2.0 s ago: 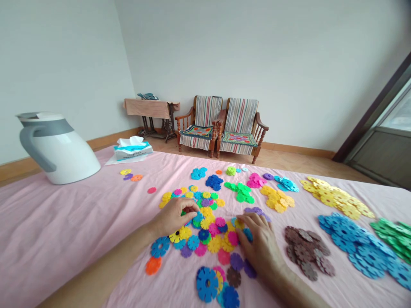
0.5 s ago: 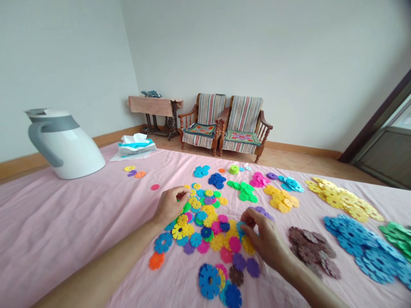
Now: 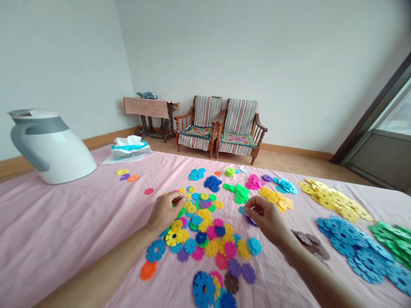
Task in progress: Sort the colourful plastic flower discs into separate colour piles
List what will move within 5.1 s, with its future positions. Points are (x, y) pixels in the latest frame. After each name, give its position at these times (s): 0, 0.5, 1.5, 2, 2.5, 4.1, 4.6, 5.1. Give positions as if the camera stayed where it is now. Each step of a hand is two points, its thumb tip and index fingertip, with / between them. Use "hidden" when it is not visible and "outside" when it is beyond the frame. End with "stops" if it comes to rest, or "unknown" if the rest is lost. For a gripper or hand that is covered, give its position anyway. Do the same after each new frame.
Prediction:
small light blue flower disc: (242, 210) (240, 191) (237, 171) stops

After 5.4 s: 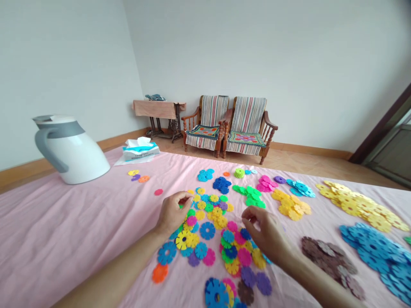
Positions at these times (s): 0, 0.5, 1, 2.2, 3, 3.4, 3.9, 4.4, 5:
light blue flower disc: hidden hidden hidden (247, 234) (238, 235) (233, 233) (209, 199) (204, 175) hidden
left hand: (193, 199)/(195, 200) (206, 235)/(211, 207) (221, 218)/(225, 203) (201, 264)/(207, 248) (239, 237)/(236, 234) (236, 236)/(231, 233) (209, 198)/(206, 196) (200, 178)/(205, 176) (195, 196)/(199, 196)
right hand: (246, 220)/(243, 223) (252, 243)/(245, 243) (244, 250)/(231, 235) (251, 233)/(245, 228) (246, 237)/(242, 234) (249, 235)/(244, 231) stops

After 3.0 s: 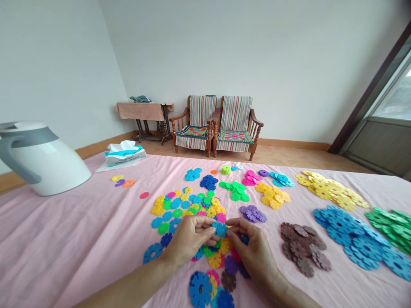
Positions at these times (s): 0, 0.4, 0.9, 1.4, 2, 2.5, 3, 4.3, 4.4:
light blue flower disc: (220, 228) (216, 227) (193, 197) (191, 175) hidden hidden hidden hidden hidden
left hand: (221, 230)/(219, 228) (218, 229)/(214, 227) (193, 196)/(191, 195) (186, 178)/(192, 175) (180, 196)/(185, 195) (187, 213)/(193, 215) (177, 213)/(178, 213) (197, 225)/(203, 221) (196, 224)/(202, 222)

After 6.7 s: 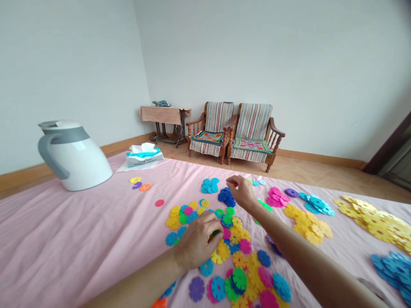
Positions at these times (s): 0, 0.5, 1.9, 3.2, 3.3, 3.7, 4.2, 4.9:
blue flower disc: hidden hidden (233, 232) (363, 222) (384, 236) (361, 242) (359, 239) (356, 236)
left hand: (221, 232)/(223, 239) (211, 217)/(217, 217) (238, 241)/(242, 231) (236, 228)/(235, 234) stops
right hand: (228, 183)/(226, 183) (257, 261)/(245, 254) (264, 270)/(253, 270) (351, 224)/(345, 225) (361, 226)/(352, 222) (316, 223)/(308, 216) (341, 230)/(338, 229) (343, 234)/(345, 235)

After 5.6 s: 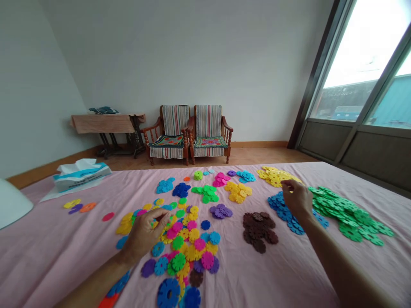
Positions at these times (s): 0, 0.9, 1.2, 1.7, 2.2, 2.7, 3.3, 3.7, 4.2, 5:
blue flower disc: (215, 238) (215, 238) (214, 239) (216, 238) (187, 202) (166, 187) hidden hidden hidden hidden
light blue flower disc: (205, 237) (205, 237) (205, 237) (205, 237) (205, 237) (205, 237) (205, 237) (205, 237) (204, 239) (169, 186)
left hand: (172, 216)/(173, 219) (151, 217)/(155, 219) (153, 218)/(157, 220) (155, 218)/(157, 220) (152, 218)/(156, 219) (151, 218)/(155, 221) (157, 217)/(160, 221) (157, 217)/(161, 220) (150, 216)/(153, 218) (148, 215)/(153, 218)
right hand: (285, 185)/(282, 184) (221, 241)/(214, 235) (220, 235)/(219, 232) (222, 243)/(214, 236) (191, 202)/(191, 204) (167, 182)/(170, 181) (199, 212)/(198, 216) (211, 241)/(204, 235) (210, 239)/(203, 236) (167, 185)/(170, 184)

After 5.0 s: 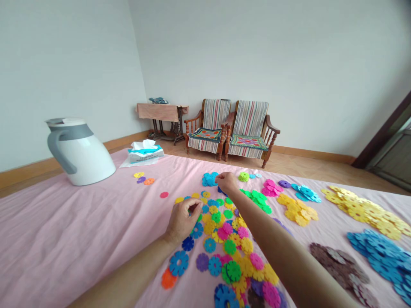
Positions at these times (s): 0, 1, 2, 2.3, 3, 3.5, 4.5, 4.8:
light blue flower disc: (210, 246) (209, 245) (206, 177) hidden hidden hidden hidden hidden
light blue flower disc: hidden hidden hidden hidden (196, 205) (203, 178) hidden hidden
light blue flower disc: hidden hidden hidden hidden hidden hidden (197, 204) (203, 184)
left hand: (203, 204)/(205, 208) (209, 251)/(212, 247) (204, 176)/(204, 175) (199, 180)/(200, 179) (196, 210)/(198, 208) (201, 180)/(202, 178) (198, 208)/(198, 203) (202, 185)/(200, 182)
right hand: (215, 177)/(216, 177) (249, 230)/(245, 234) stops

